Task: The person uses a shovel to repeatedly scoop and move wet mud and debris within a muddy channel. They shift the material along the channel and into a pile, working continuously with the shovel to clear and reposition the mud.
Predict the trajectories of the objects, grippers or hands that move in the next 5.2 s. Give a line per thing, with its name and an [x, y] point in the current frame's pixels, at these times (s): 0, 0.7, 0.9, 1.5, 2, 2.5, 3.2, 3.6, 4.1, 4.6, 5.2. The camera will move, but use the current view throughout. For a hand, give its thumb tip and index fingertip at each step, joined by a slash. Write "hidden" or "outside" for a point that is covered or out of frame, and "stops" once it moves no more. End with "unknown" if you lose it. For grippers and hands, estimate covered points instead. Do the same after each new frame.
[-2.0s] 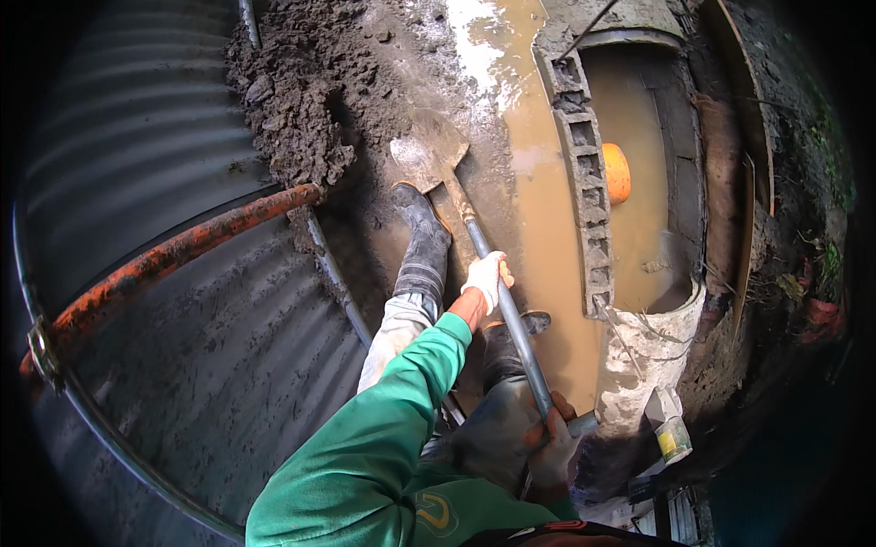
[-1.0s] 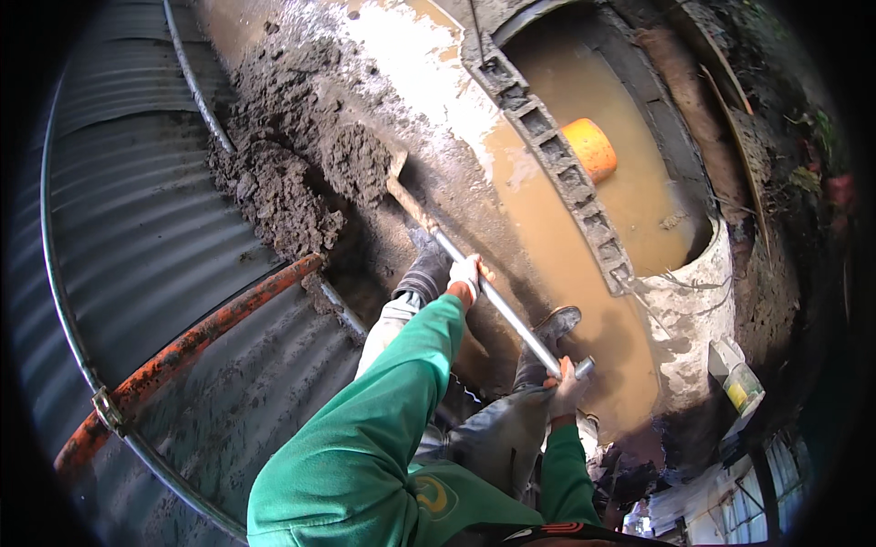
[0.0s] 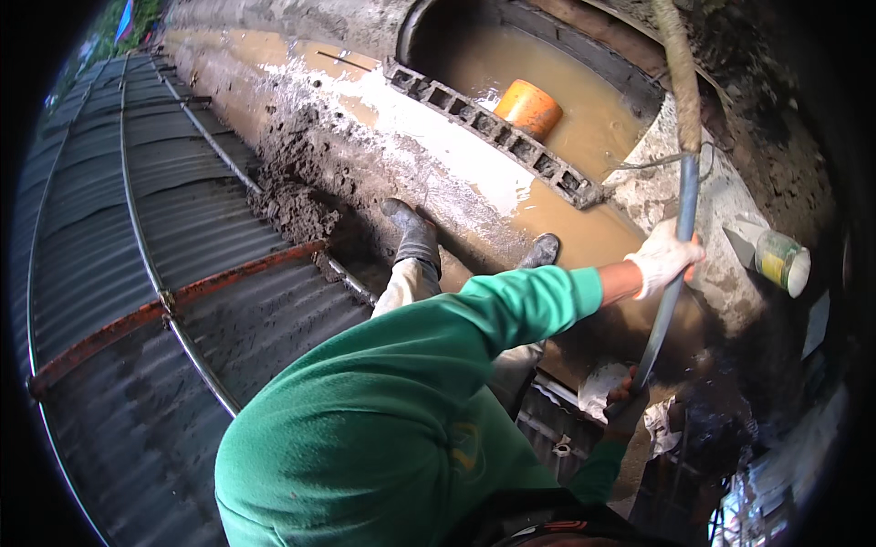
metal shovel with T-handle: [688, 189] [446, 231] [443, 219] [370, 190] [415, 228] [504, 274] [573, 203] [440, 229] [350, 166] [341, 157] [414, 225]
left hand: [698, 251]/[690, 244] [484, 234]/[479, 244] [477, 219]/[474, 229] [385, 186]/[386, 190] [437, 229]/[435, 234] [523, 291]/[521, 297] [603, 225]/[598, 231] [468, 231]/[467, 239] [382, 163]/[382, 168] [359, 155]/[358, 159] [439, 231]/[432, 236]
right hand: [644, 377]/[630, 370] [522, 314]/[520, 306] [501, 283]/[496, 286] [448, 216]/[448, 226] [525, 296]/[523, 306] [545, 434]/[535, 434] [632, 392]/[624, 386] [538, 351]/[540, 345] [361, 193]/[364, 201] [403, 183]/[406, 187] [531, 305]/[529, 309]

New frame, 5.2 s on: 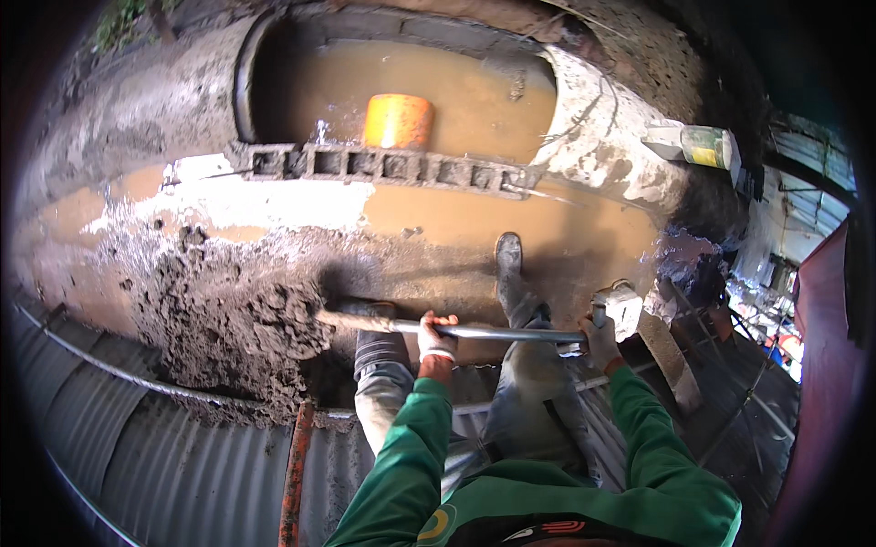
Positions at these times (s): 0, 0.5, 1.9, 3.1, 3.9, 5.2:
metal shovel with T-handle: [407, 327] [553, 311] [311, 320] [468, 347] [625, 253] [210, 458]
left hand: [428, 312]/[428, 322] [607, 312]/[599, 316] [330, 289]/[336, 300] [474, 327]/[483, 337] [651, 262]/[645, 264] [238, 429]/[244, 432]
right hand: [580, 322]/[579, 326] [628, 396]/[620, 399] [427, 349]/[434, 355] [626, 340]/[624, 347] [682, 339]/[674, 341] outside/[279, 535]

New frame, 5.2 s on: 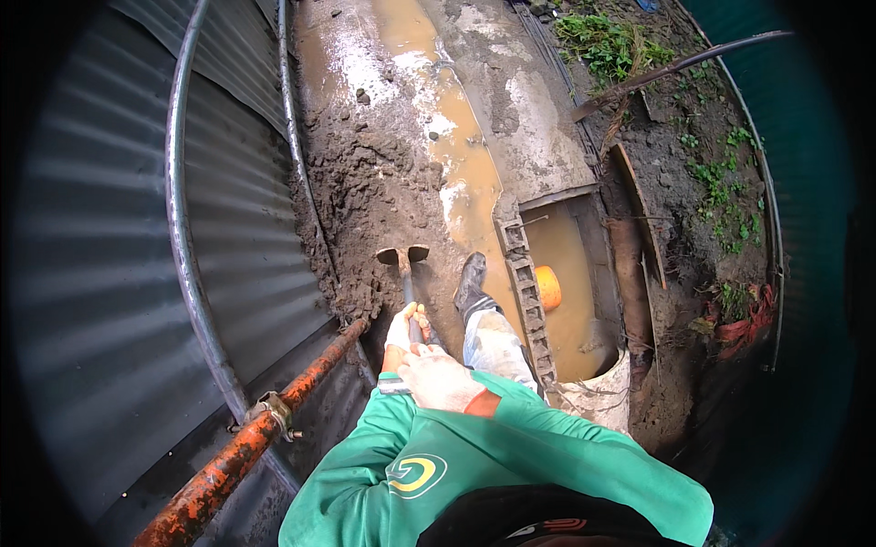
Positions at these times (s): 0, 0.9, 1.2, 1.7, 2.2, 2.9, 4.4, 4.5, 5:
metal shovel with T-handle: [408, 290] [351, 204] [328, 188] [333, 124] [350, 49] [349, 18] [359, 84] [358, 87] [343, 37]
left hand: [413, 301]/[421, 308] [367, 208]/[372, 208] [356, 198]/[362, 199] [358, 157]/[364, 147] [367, 71]/[368, 67] [351, 39]/[351, 34] [368, 87]/[372, 84] [373, 93]/[377, 91] [346, 42]/[350, 39]
right hand: [417, 386]/[413, 375] [348, 216]/[351, 214] [335, 158]/[332, 164] [340, 44]/[334, 53] outside outside [372, 12]/[370, 17] [384, 13]/[378, 17] outside

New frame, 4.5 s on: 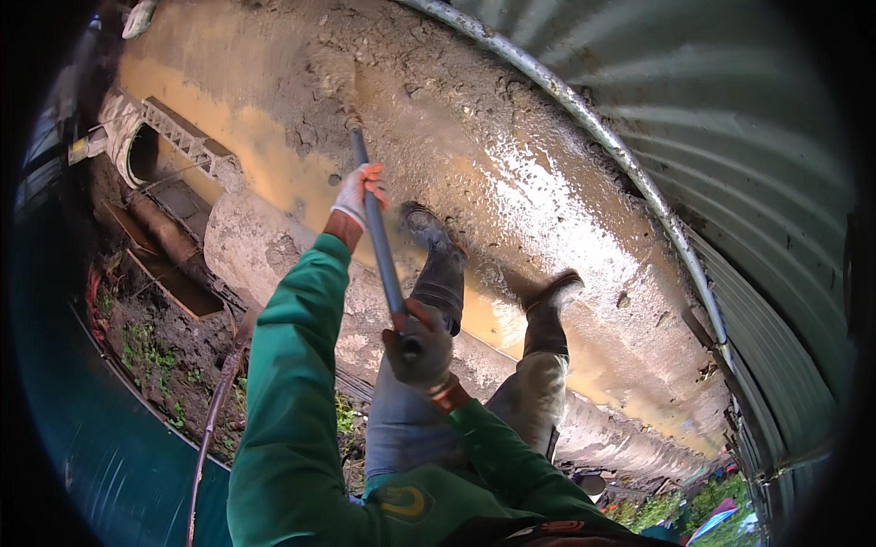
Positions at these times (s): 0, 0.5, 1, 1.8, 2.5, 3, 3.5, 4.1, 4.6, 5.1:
metal shovel with T-handle: [361, 153] [453, 239] [602, 365] [351, 180] [580, 365] [527, 338] [344, 237] [376, 296] [585, 381] [531, 365]
left hand: [377, 168]/[370, 176] [469, 236]/[470, 247] [620, 373]/[619, 378] [368, 182]/[358, 193] [601, 368]/[599, 377] [554, 344]/[552, 351] [374, 229]/[374, 235] [405, 281]/[406, 284] [600, 375]/[599, 378] [547, 361]/[547, 365]
right hand: [398, 336]/[402, 321] [551, 416]/[563, 396] [658, 473]/[647, 473] [410, 374]/[412, 353] [636, 473]/[630, 473] [605, 452]/[598, 453] [433, 355]/[421, 350] [543, 403]/[528, 397] [660, 460]/[656, 462] [616, 440]/[611, 443]

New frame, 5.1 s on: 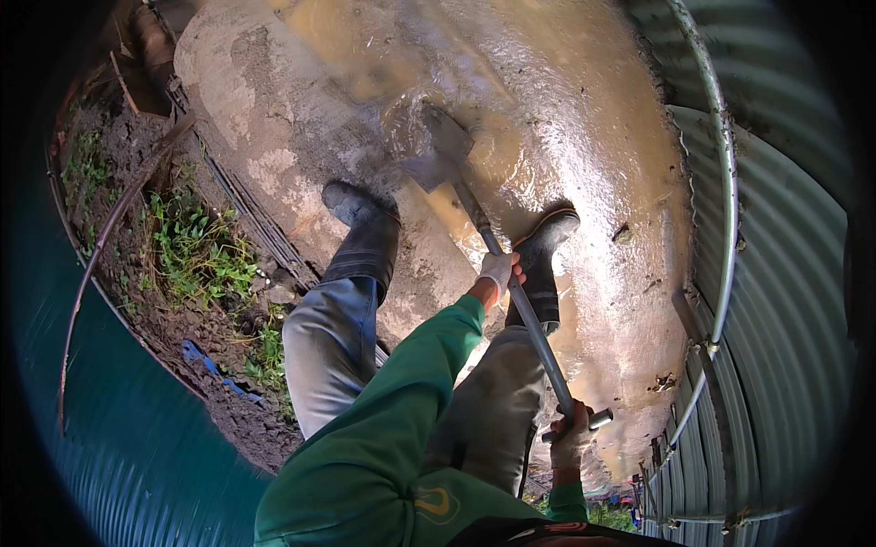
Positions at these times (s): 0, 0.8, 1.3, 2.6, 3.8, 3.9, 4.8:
metal shovel with T-handle: [494, 246] [387, 142] [454, 100] [383, 105] [629, 140] [599, 44] outside
left hand: [516, 253]/[514, 260] [413, 149]/[405, 151] [495, 126]/[494, 135] [411, 132]/[403, 130] [650, 176]/[646, 180] [626, 82]/[623, 86] outside
right hand: [583, 401]/[573, 405] [481, 315]/[463, 316] [601, 323]/[580, 321] [475, 294]/[450, 302] [682, 378]/[667, 376] [698, 274]/[676, 270] [462, 303]/[471, 294]

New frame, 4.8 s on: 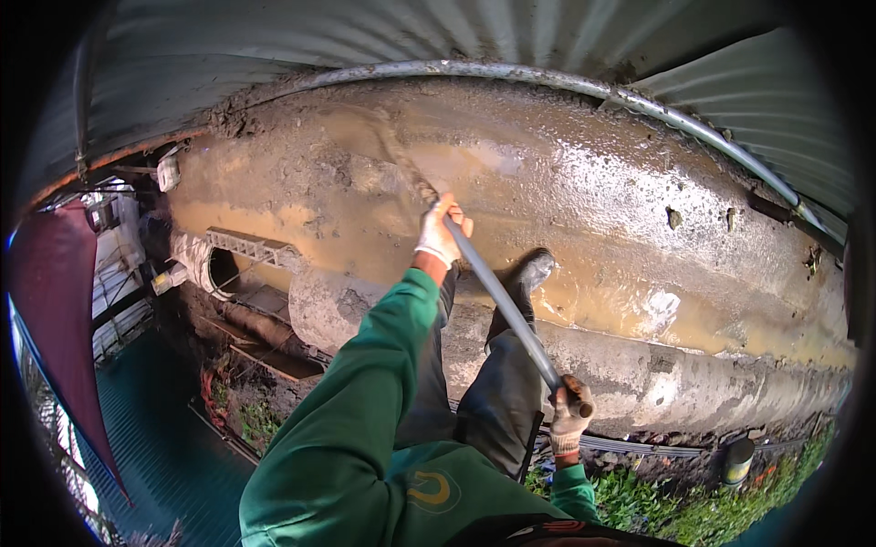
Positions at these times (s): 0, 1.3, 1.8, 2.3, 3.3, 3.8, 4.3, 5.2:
metal shovel with T-handle: [441, 208] [390, 196] [415, 250] [408, 263] [204, 241] [300, 229] [450, 277] [333, 200]
left hand: [447, 194]/[448, 207] [403, 187]/[403, 191] [432, 246]/[428, 250] [424, 256]/[413, 264] [224, 220]/[227, 221] [337, 214]/[334, 220] [472, 273]/[470, 279] [345, 194]/[344, 198]
right hand: [558, 389]/[566, 379] [483, 294]/[479, 304] [539, 417]/[531, 424] [533, 488]/[532, 495] [196, 290]/[214, 289] [373, 404]/[376, 412] [507, 458]/[499, 471] [395, 292]/[392, 298]

